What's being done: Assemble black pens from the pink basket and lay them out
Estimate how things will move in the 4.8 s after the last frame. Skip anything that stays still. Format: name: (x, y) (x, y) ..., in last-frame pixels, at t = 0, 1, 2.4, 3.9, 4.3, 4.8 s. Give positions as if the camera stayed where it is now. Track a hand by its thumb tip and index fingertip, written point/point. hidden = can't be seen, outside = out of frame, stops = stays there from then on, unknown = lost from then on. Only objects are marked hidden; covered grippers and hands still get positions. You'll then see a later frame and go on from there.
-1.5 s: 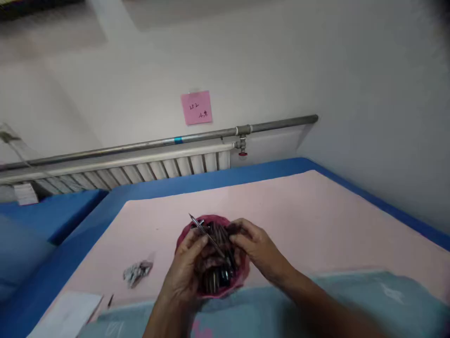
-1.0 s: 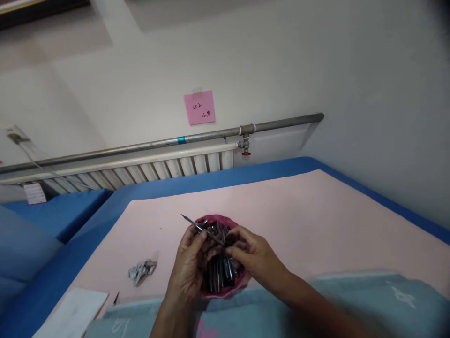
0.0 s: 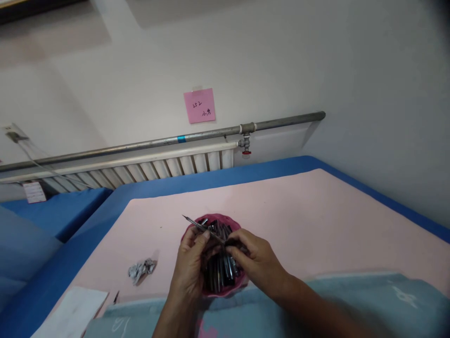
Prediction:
black pen with clear barrel: (207, 232) (211, 233) (210, 234) (233, 220) (223, 234) (216, 245)
left hand: (210, 230)/(207, 227) (213, 232)/(211, 228) (212, 231)/(211, 230) (202, 248)/(204, 241) (181, 224)/(179, 225) (185, 227)/(183, 221)
right hand: (231, 247)/(227, 246) (231, 239)/(233, 236) (229, 249)/(226, 247) (239, 231)/(235, 231) (232, 244)/(225, 242) (228, 253)/(223, 255)

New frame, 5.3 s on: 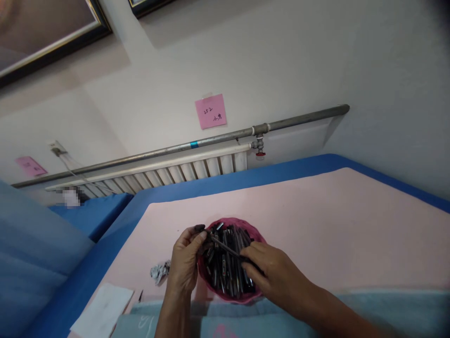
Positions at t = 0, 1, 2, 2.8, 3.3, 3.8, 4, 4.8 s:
black pen with clear barrel: (233, 251) (237, 251) (240, 254) (247, 226) (247, 228) (247, 229) (246, 230) (241, 247)
left hand: (207, 232)/(203, 227) (217, 233)/(214, 233) (226, 237)/(226, 233) (219, 250)/(225, 239) (223, 247)/(228, 239) (223, 244)/(230, 239) (214, 233)/(214, 232) (208, 231)/(207, 234)
right hand: (247, 261)/(242, 265) (246, 257)/(240, 260) (244, 258)/(240, 263) (257, 233)/(253, 240) (255, 235)/(252, 240) (256, 236)/(252, 241) (255, 237)/(250, 243) (249, 251)/(240, 251)

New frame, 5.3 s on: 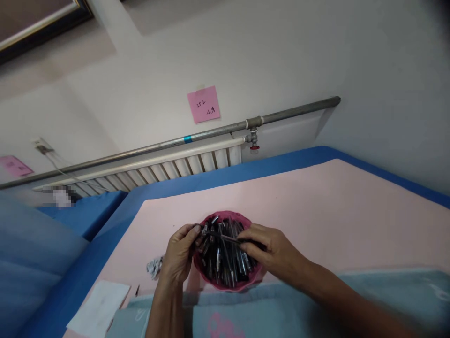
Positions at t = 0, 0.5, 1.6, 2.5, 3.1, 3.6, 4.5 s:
left hand: (201, 226)/(201, 229) (203, 231)/(204, 234) (194, 218)/(196, 218) (209, 222)/(206, 224) (202, 221)/(200, 223) (202, 222)/(199, 224) (203, 223)/(207, 224)

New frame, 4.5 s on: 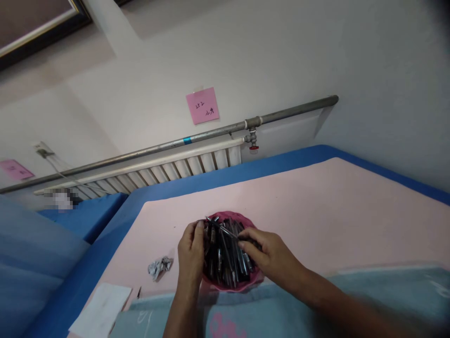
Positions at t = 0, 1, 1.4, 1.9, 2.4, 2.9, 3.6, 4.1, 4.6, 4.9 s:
black pen with clear barrel: (233, 235) (225, 239) (222, 236) (222, 237) (223, 236) (231, 228) (285, 200) stops
black pen cap: (209, 221) (191, 218) (198, 218) (201, 218) (204, 218) (215, 213) (275, 191) (271, 190) stops
left hand: (204, 224)/(208, 225) (192, 223)/(195, 223) (201, 222)/(202, 223) (207, 223)/(207, 225) (212, 224)/(211, 224) (222, 227)/(224, 225) (208, 228)/(208, 228) (210, 235)/(211, 236) (231, 243)/(228, 239) (231, 242)/(228, 241)
right hand: (241, 240)/(236, 244) (240, 248)/(234, 249) (239, 247)/(234, 249) (238, 250)/(233, 252) (239, 251)/(235, 255) (245, 239)/(240, 241) (293, 200)/(290, 201) (251, 236)/(248, 239) (248, 240)/(249, 240) (247, 240)/(248, 236)

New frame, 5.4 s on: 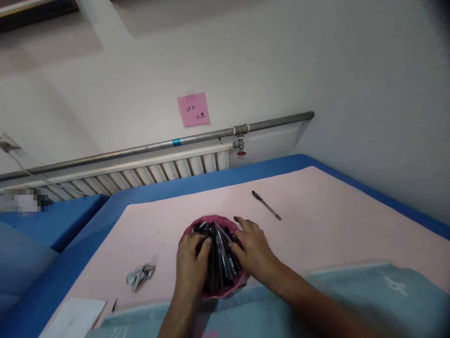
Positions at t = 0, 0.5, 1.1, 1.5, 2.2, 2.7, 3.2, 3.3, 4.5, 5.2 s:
black pen with clear barrel: (226, 238) (216, 242) (211, 245) (212, 245) (211, 244) (211, 244) (211, 242) (211, 242) (193, 230) (196, 232)
left hand: (208, 238)/(210, 240) (168, 230)/(165, 227) (171, 229)/(167, 227) (171, 229)/(168, 227) (173, 228)/(169, 226) (186, 228)/(182, 228) (186, 227)/(182, 229) (186, 227)/(182, 229) (196, 229)/(197, 227) (196, 229)/(197, 224)
right hand: (233, 241)/(233, 242) (226, 247)/(219, 249) (226, 249)/(220, 252) (226, 250)/(222, 255) (226, 250)/(222, 253) (225, 249)/(220, 252) (225, 248)/(221, 253) (225, 247)/(221, 252) (241, 224)/(236, 227) (243, 245)/(236, 246)

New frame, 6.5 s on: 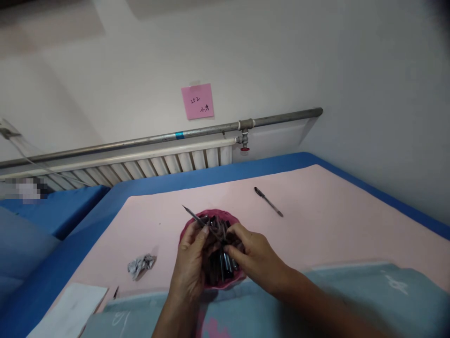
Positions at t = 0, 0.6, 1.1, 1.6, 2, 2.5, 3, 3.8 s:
black pen with clear barrel: (205, 226) (204, 227) (206, 227) (211, 227) (234, 212) (235, 214) (232, 216) (213, 243)
left hand: (210, 225)/(208, 219) (211, 226)/(208, 220) (211, 226)/(209, 220) (217, 231)/(218, 225) (186, 222)/(186, 222) (200, 240)/(205, 227) (199, 241)/(202, 236) (186, 225)/(184, 219)
right hand: (229, 247)/(225, 243) (227, 245)/(219, 234) (228, 245)/(217, 234) (226, 248)/(221, 241) (239, 226)/(235, 225) (238, 226)/(236, 226) (238, 229)/(233, 228) (231, 257)/(221, 260)

